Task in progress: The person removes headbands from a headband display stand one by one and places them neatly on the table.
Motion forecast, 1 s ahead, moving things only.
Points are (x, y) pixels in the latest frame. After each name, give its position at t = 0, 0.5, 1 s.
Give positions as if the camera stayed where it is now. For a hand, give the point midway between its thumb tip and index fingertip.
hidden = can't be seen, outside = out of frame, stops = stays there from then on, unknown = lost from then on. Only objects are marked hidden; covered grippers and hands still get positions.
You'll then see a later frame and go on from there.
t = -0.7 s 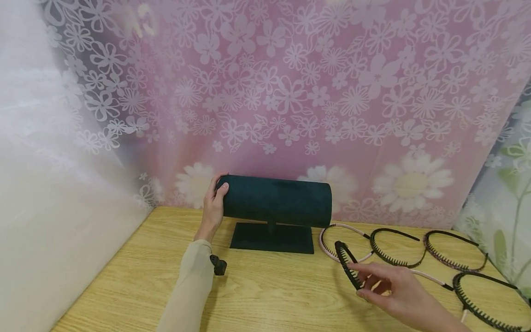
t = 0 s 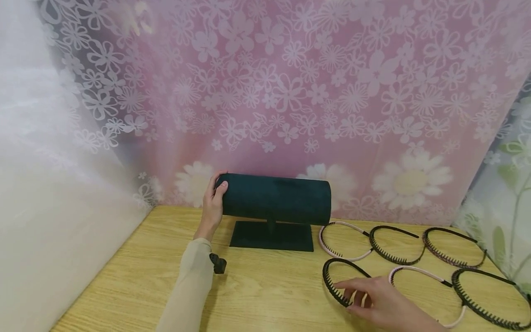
right hand: (344, 297) (339, 307) (339, 307)

